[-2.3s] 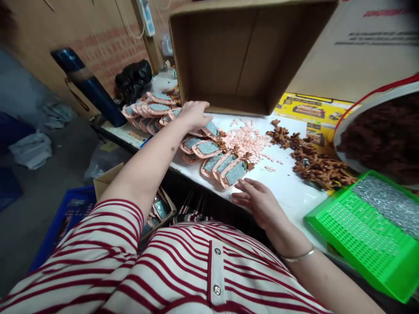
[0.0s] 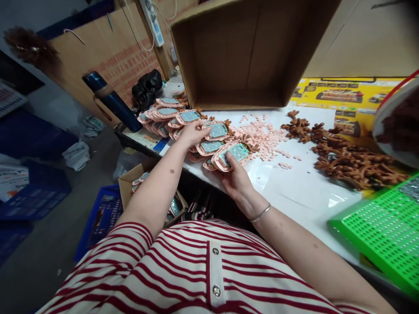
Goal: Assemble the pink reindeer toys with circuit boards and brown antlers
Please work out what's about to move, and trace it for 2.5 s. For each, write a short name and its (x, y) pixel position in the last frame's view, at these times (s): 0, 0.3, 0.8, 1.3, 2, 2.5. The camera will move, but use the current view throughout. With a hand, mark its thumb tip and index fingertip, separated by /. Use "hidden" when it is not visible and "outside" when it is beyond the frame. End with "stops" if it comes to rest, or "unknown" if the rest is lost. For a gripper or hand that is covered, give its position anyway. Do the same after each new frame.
bunch of pink reindeer toys with antlers: (221, 147) (224, 146) (227, 144) (234, 141) (250, 144) (248, 137)
right hand: (224, 152)/(222, 151) (227, 152)/(222, 150) (233, 145)/(226, 144) (238, 145)/(231, 144) (256, 152)/(246, 147) (254, 148)/(241, 144)

